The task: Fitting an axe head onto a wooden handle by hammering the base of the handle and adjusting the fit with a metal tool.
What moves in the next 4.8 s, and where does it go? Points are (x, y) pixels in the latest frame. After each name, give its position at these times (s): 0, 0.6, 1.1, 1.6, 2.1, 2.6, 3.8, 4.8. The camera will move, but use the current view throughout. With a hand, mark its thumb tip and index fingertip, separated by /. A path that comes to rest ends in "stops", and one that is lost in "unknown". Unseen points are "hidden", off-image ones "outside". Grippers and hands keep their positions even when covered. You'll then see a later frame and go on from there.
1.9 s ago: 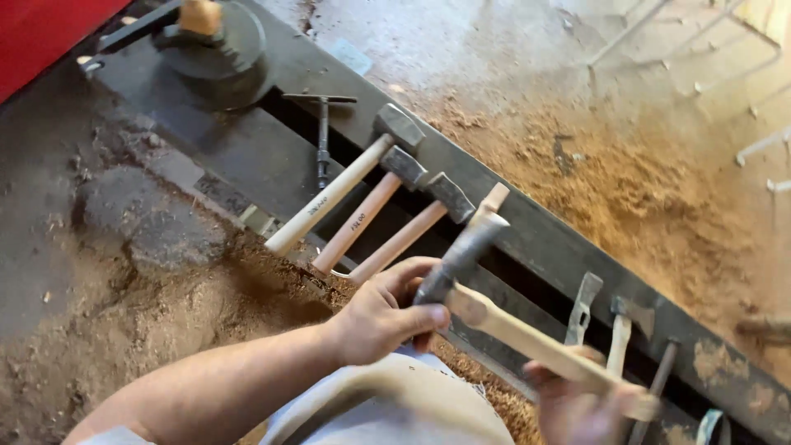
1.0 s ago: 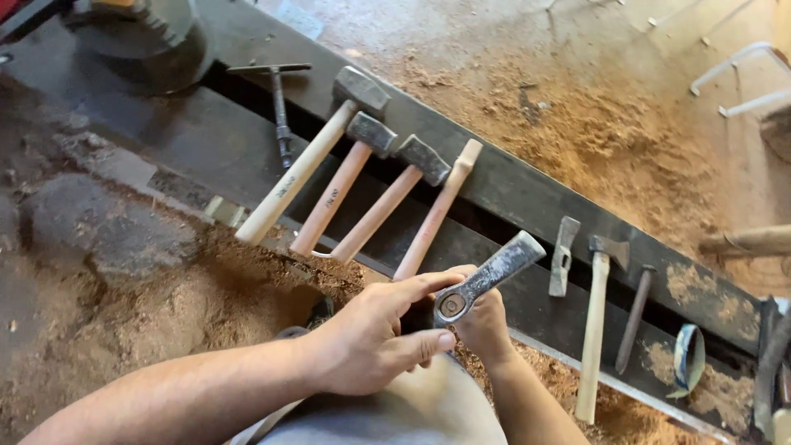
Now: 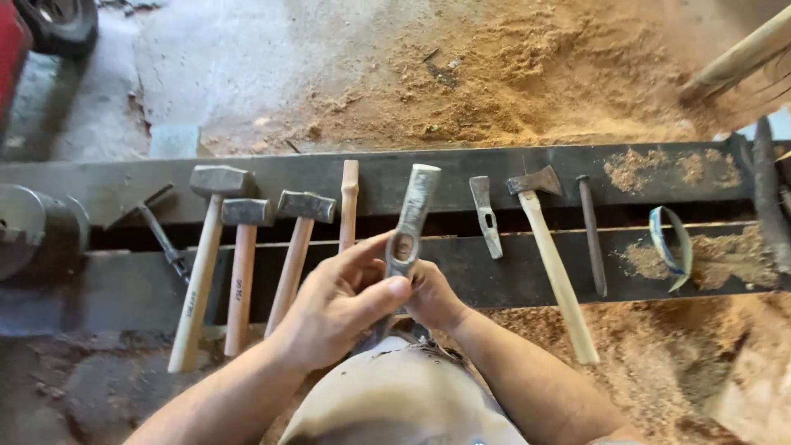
narrow steel axe head on pale wooden handle: (404, 251) (384, 250) (376, 252) (387, 249) (376, 242) (375, 217) (358, 325) (310, 377)
left hand: (404, 286)/(418, 238) (392, 269)/(398, 222) (389, 279)/(400, 244) (424, 278)/(425, 252) (420, 264)/(417, 259) (405, 260)/(391, 272) (282, 418)/(276, 414) (329, 400)/(329, 389)
right hand: (381, 290)/(388, 288) (373, 280)/(390, 282) (373, 288)/(388, 285) (382, 288)/(390, 287) (383, 291)/(384, 289) (375, 329)/(372, 312) (396, 273)/(395, 277) (348, 395)/(336, 354)

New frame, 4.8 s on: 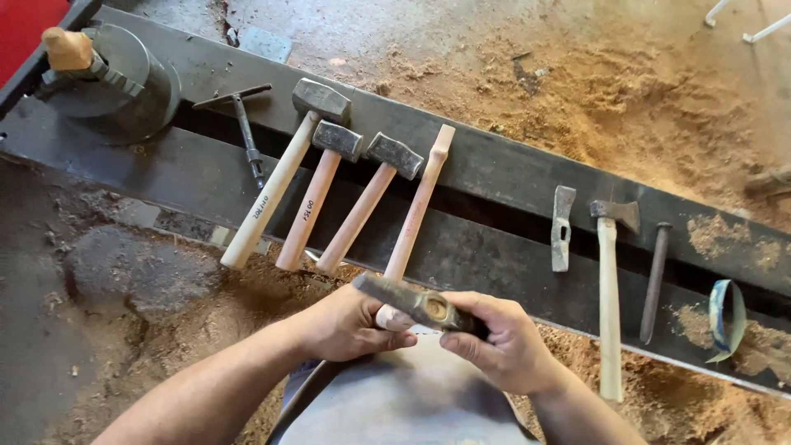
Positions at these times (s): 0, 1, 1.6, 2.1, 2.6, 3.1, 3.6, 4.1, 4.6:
narrow steel axe head on pale wooden handle: (402, 311) (400, 298) (386, 312) (378, 310) (345, 328) (410, 254) (536, 191) (555, 172) (548, 166)
left hand: (415, 339)/(412, 330) (412, 338)/(391, 329) (386, 338)/(414, 288) (376, 329)/(403, 280) (351, 294)/(391, 283) (421, 285)/(416, 268) (546, 202)/(526, 184) (541, 193)/(531, 174) (542, 191)/(519, 181)
right hand: (445, 341)/(433, 300) (439, 318)/(428, 295) (436, 296)/(424, 305) (428, 290)/(418, 305) (429, 282)/(423, 309) (456, 267)/(440, 269) (533, 231)/(540, 204) (530, 140)/(534, 142) (518, 132)/(529, 147)

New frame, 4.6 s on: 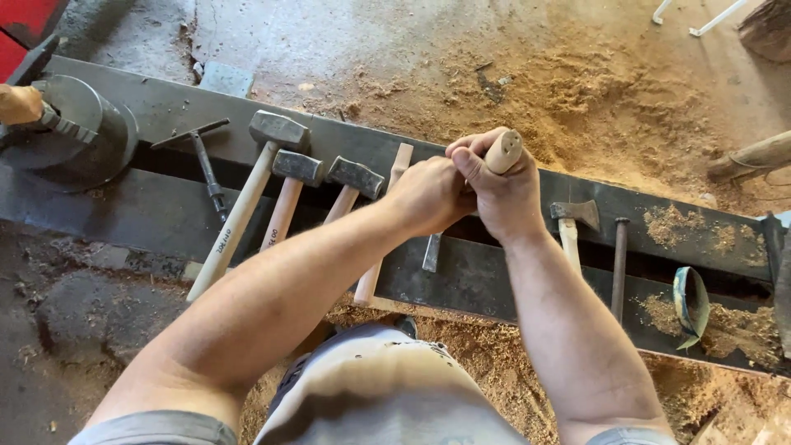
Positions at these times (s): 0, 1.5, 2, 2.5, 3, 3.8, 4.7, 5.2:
narrow steel axe head on pale wooden handle: (484, 177) (464, 194) (487, 183) (493, 180) (473, 186) (476, 180) (472, 179) (484, 186)
small sledgehammer with reddish wooden handle: (344, 203) (326, 211) (390, 208) (456, 197) (431, 190) (377, 265) (381, 265) (393, 233)
left hand: (484, 200)/(464, 192) (331, 289)/(325, 279) (422, 337)/(404, 338) (522, 356)/(508, 356) (460, 332)/(461, 330) (401, 389)/(390, 396) (411, 413)/(405, 388) (465, 332)/(444, 346)
right hand: (447, 149)/(462, 161) (441, 153)/(458, 178) (457, 162)/(480, 186) (465, 165)/(487, 188) (449, 170)/(464, 185) (447, 166)/(467, 178) (446, 164)/(449, 170) (456, 174)/(476, 192)

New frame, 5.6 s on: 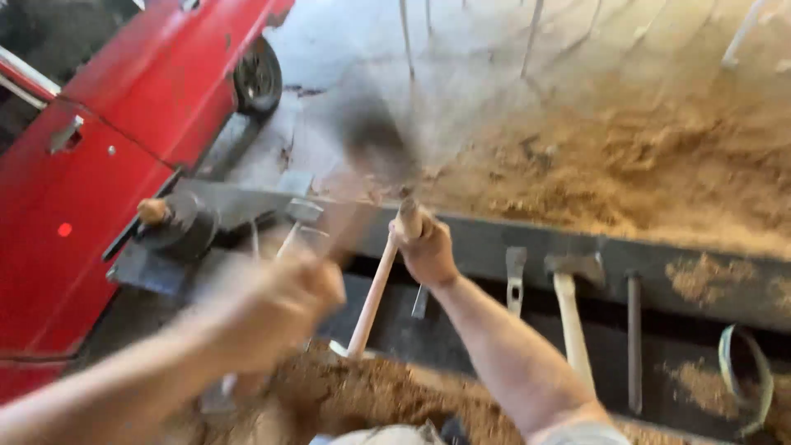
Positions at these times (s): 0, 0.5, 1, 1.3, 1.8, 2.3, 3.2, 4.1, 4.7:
small sledgehammer with reddish wooden handle: (334, 235) (292, 301) (304, 278) (286, 271) (252, 257) (321, 315) (319, 269) (302, 257) (309, 273)
left hand: (239, 242)/(248, 240) (303, 363)/(280, 381) (309, 320)/(288, 332) (139, 141)/(129, 163) (281, 318)/(253, 347) (325, 371)/(309, 384) (333, 320)/(307, 338) (298, 310)/(286, 317) (306, 333)/(291, 339)
right hand: (396, 224)/(409, 232) (392, 228)/(404, 232) (391, 225)/(403, 228) (389, 224)/(408, 235) (390, 226)/(401, 232) (389, 228)/(404, 235) (389, 228)/(404, 236) (390, 228)/(407, 234) (392, 227)/(399, 213)

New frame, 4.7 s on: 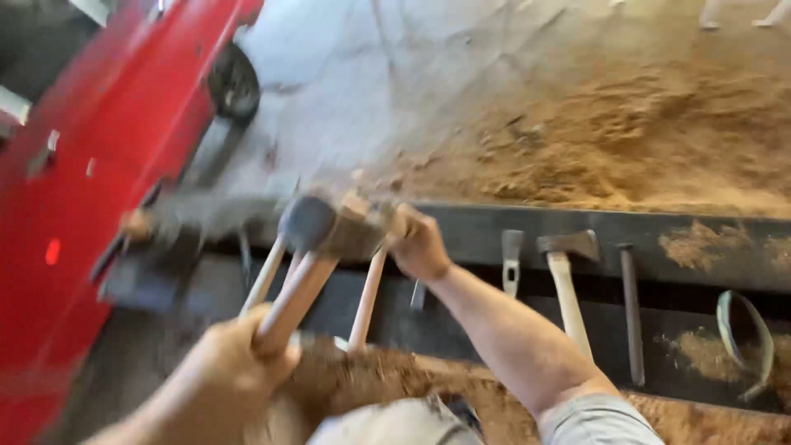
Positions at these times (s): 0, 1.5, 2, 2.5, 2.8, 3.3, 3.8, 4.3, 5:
narrow steel axe head on pale wooden handle: (405, 237) (412, 248) (411, 271) (352, 337) (281, 340) (248, 371) (256, 405) (253, 410) (231, 427)
small sledgehammer with reddish wooden handle: (300, 290) (302, 302) (342, 269) (333, 285) stops
left hand: (295, 355)/(280, 362) (301, 358)/(296, 364) (330, 300)/(327, 284) (312, 327)/(351, 329) (238, 349)/(248, 340) (166, 393)/(183, 359) (151, 419)/(198, 386) (148, 429)/(207, 384) (170, 430)/(191, 421)
right hand: (385, 241)/(392, 226) (388, 246)/(404, 251) (411, 251)/(426, 266) (355, 409)/(397, 383) (346, 373)/(345, 343) (315, 411)/(324, 398) (302, 431)/(311, 430) (301, 442)/outside outside/(289, 435)

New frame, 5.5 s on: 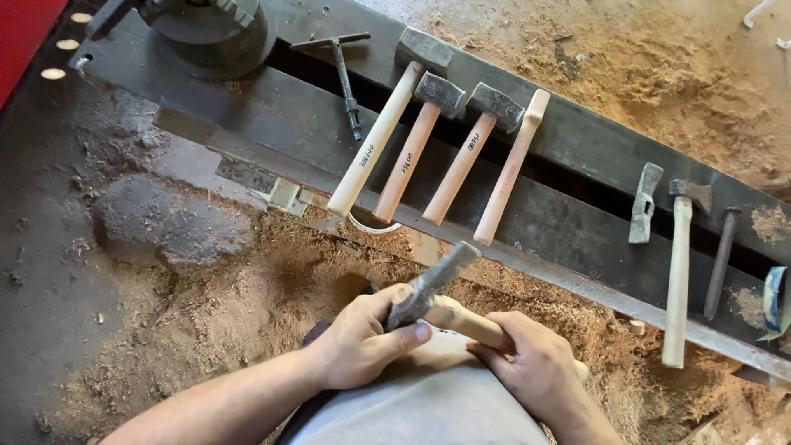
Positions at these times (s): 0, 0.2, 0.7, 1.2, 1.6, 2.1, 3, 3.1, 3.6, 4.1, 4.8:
narrow steel axe head on pale wooden handle: (455, 318) (462, 324) (468, 330) (444, 295) (436, 271) (417, 262) (409, 289) (410, 290) (411, 296) (410, 291) (419, 278)
left hand: (428, 330)/(434, 315) (445, 342)/(453, 319) (455, 356)/(466, 312) (390, 271)/(395, 276) (329, 222)/(364, 238) (305, 207)/(367, 218) (346, 249)/(347, 259) (345, 248)/(349, 259) (340, 253)/(347, 265) (322, 237)/(355, 249) (325, 237)/(365, 245)
right hand: (473, 347)/(484, 327) (466, 352)/(469, 328) (480, 328)/(452, 327) (480, 343)/(485, 330) (518, 340)/(532, 325) (490, 339)/(504, 321) (498, 335)/(521, 325) (497, 338)/(524, 326) (503, 334)/(522, 322) (497, 338)/(517, 320) (501, 341)/(516, 318)

